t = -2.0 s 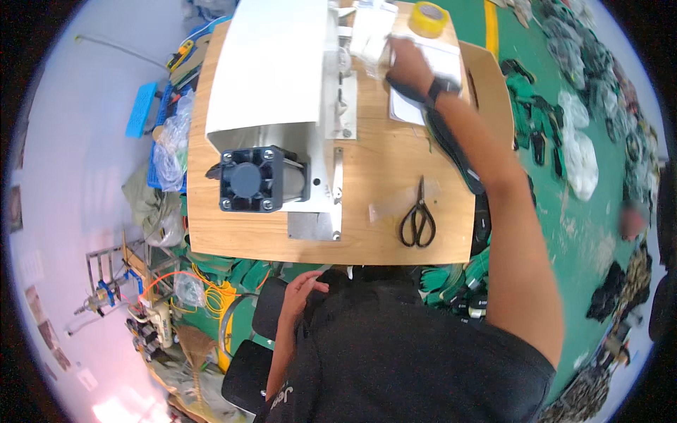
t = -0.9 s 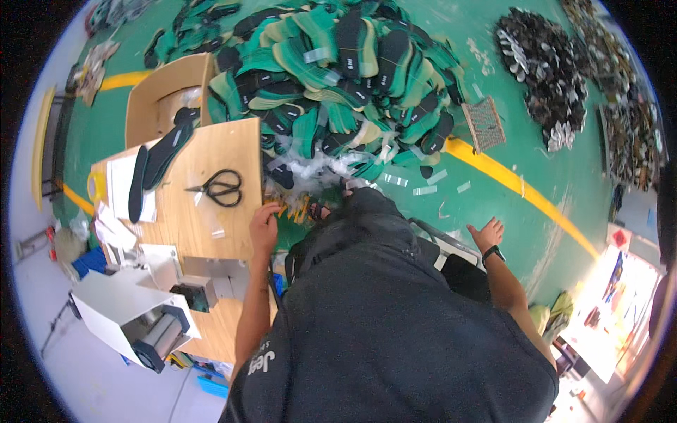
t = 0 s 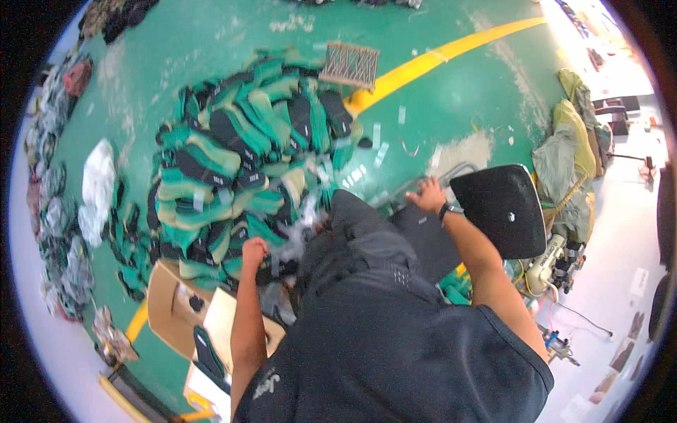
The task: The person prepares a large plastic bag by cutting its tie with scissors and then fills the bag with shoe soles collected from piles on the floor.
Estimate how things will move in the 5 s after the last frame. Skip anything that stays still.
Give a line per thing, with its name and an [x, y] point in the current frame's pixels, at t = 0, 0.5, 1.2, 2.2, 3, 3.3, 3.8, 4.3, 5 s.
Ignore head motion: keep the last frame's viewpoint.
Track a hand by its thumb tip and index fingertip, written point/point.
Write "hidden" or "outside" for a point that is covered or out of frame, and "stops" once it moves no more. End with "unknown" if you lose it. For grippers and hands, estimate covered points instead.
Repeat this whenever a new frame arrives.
left hand: [259, 247]/[265, 248] [278, 260]/[279, 262] [401, 50]/[405, 54] [502, 107]/[501, 110] [540, 229]/[540, 226] [530, 244]/[530, 242] [500, 176]/[501, 172] [446, 116]/[447, 119] outside
right hand: [408, 194]/[422, 185] [452, 171]/[468, 169] [417, 181]/[402, 192] [477, 185]/[472, 184] [511, 188]/[506, 187] [520, 175]/[511, 172] [473, 93]/[470, 92] [407, 15]/[409, 17] outside

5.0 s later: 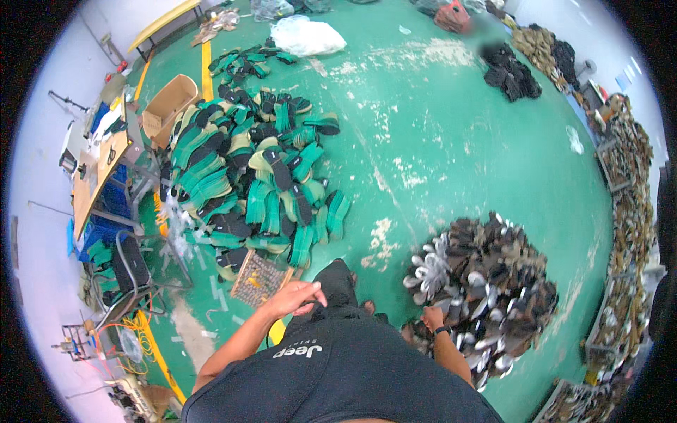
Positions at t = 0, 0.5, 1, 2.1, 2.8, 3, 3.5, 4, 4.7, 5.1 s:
large clear plastic bag: hidden hidden hidden hidden hidden hidden hidden [312, 39] [302, 65] [337, 40]
white plastic sack stuffed with bags: [311, 38] [311, 38] [311, 38] [314, 46] [326, 52] [334, 50] [349, 69] [327, 60] [340, 86] [324, 92]
long crumpled translucent bag: hidden hidden [282, 37] [282, 37] [288, 43] [288, 40] [297, 59] [269, 72] stops
left hand: [318, 286]/[324, 306] [352, 162]/[350, 168] [339, 68]/[340, 69] [296, 45]/[294, 44] [324, 26]/[324, 29] [333, 14]/[334, 16] [337, 22]/[338, 26] [324, 36]/[320, 45] [307, 66]/[304, 73] [334, 42]/[329, 45]
right hand: [424, 305]/[422, 313] [428, 174]/[429, 179] [367, 82]/[368, 85] [302, 33]/[301, 33] [324, 32]/[323, 32] [330, 29]/[331, 31] [343, 53]/[344, 53] [323, 25]/[324, 24] [352, 28]/[354, 28] [349, 34]/[345, 38]

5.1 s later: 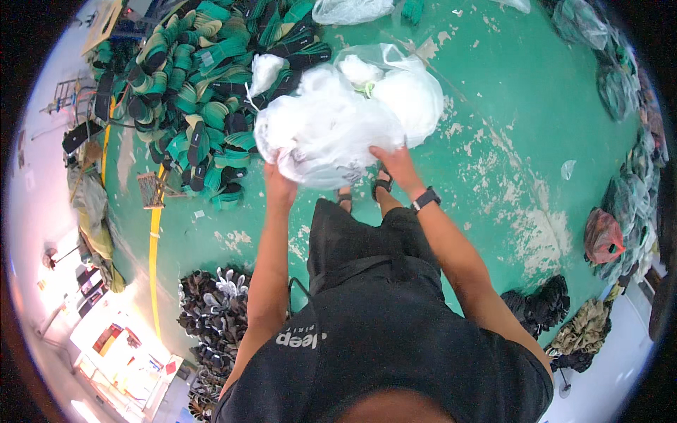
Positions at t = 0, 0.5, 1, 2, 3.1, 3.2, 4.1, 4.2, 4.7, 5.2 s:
large clear plastic bag: [328, 135] [270, 229] [211, 268] [212, 262] [196, 294] [195, 296] [185, 308] [187, 306] [197, 292] [192, 289]
left hand: [283, 152]/[285, 139] [229, 253]/[235, 252] [214, 275]/[208, 259] [197, 269]/[197, 263] [188, 292]/[190, 285] [183, 294]/[183, 286] [183, 306]/[179, 297] [186, 303]/[180, 295] [197, 295]/[196, 291] [187, 295]/[186, 291]
right hand: [374, 147]/[380, 131] [313, 204]/[319, 186] [222, 257]/[221, 243] [187, 253]/[173, 245] [185, 288]/[188, 283] [191, 297]/[190, 290] [181, 309]/[182, 304] [183, 309]/[183, 303] [196, 295]/[186, 296] [185, 291]/[184, 287]

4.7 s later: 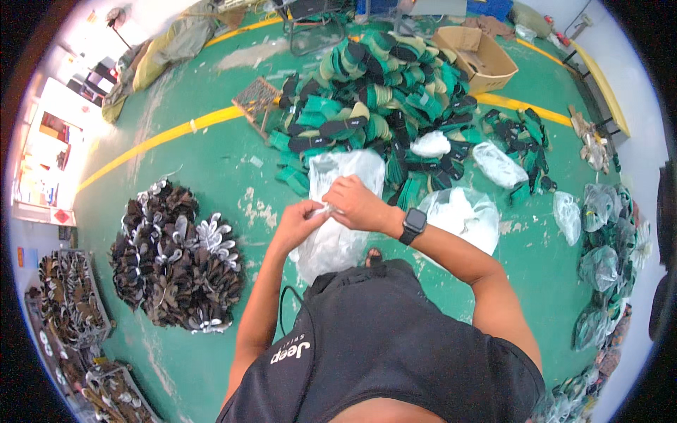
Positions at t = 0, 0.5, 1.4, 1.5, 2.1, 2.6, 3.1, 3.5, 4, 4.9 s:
large clear plastic bag: [338, 214] [297, 203] [177, 133] [173, 122] [196, 37] [228, 13] outside outside outside outside
left hand: [326, 215]/[322, 210] [277, 200]/[277, 195] [165, 134]/[164, 135] [165, 117]/[164, 117] [200, 40]/[202, 41] [218, 6]/[220, 7] outside outside outside outside
right hand: [336, 215]/[330, 203] [287, 196]/[284, 191] [175, 127]/[177, 127] [175, 118]/[178, 119] [204, 35]/[204, 39] outside outside outside outside outside

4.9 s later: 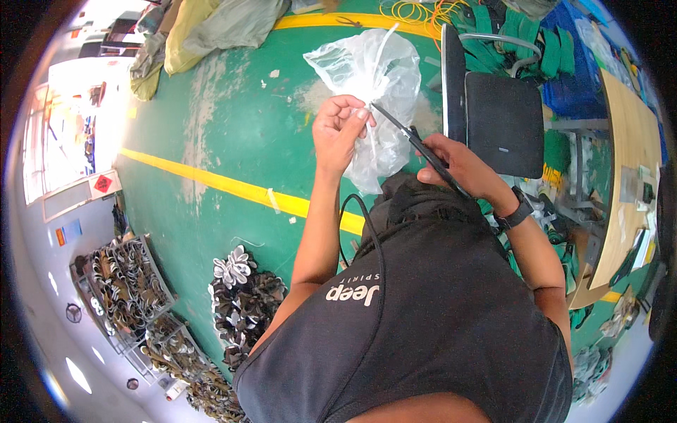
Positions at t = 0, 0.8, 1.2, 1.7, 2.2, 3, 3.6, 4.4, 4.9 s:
black scissors: [421, 148] [423, 164] [502, 160] [603, 254] [606, 249] [611, 241] [611, 241] [611, 241] hidden
large clear plastic bag: [370, 100] [395, 123] [398, 111] [340, 127] [341, 126] [275, 112] [284, 54] outside outside
left hand: [364, 110]/[357, 100] [373, 121]/[352, 115] [357, 96]/[355, 81] [302, 115]/[298, 126] [279, 131]/[275, 121] [195, 120]/[214, 106] [232, 14]/[250, 14] outside outside
right hand: [418, 178]/[422, 156] [425, 176]/[422, 185] [486, 182]/[479, 181] [586, 257]/[591, 262] [612, 221]/[616, 229] [334, 113]/[351, 81] [308, 75]/[333, 64] outside outside

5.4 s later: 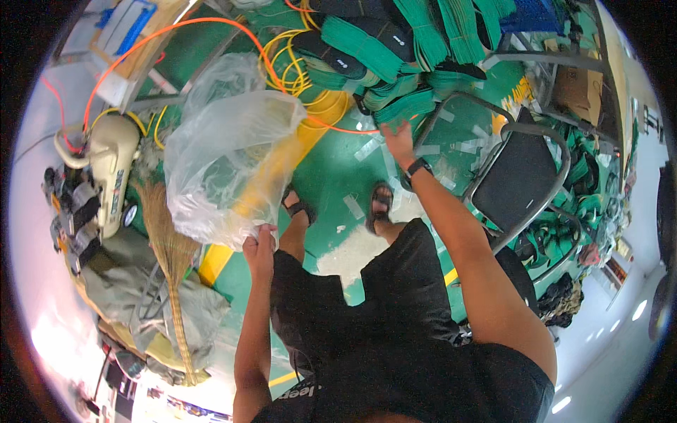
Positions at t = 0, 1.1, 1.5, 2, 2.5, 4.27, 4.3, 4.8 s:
large clear plastic bag: [231, 164] [246, 175] [235, 203] [236, 216] [242, 178] [232, 178] [231, 179] [236, 183]
bundle of green and black soles: [405, 107] [402, 109] [296, 132] [233, 165] [249, 148] hidden hidden hidden
bundle of green and black soles: [328, 61] [328, 61] [328, 61] [328, 61] [328, 61] [324, 68] [316, 73] [312, 90]
left hand: [264, 224]/[273, 230] [251, 223]/[257, 217] [250, 233]/[242, 216] [313, 257]/[311, 249] [261, 240]/[269, 224] [245, 235]/[261, 221] [244, 235]/[260, 221] [236, 245]/[231, 228]
right hand: [382, 123]/[398, 118] [396, 108]/[424, 117] [318, 167]/[316, 117] [217, 175]/[219, 161] [273, 138]/[266, 121] [305, 61]/[332, 50] [300, 65]/[331, 47] [297, 76]/[311, 57]

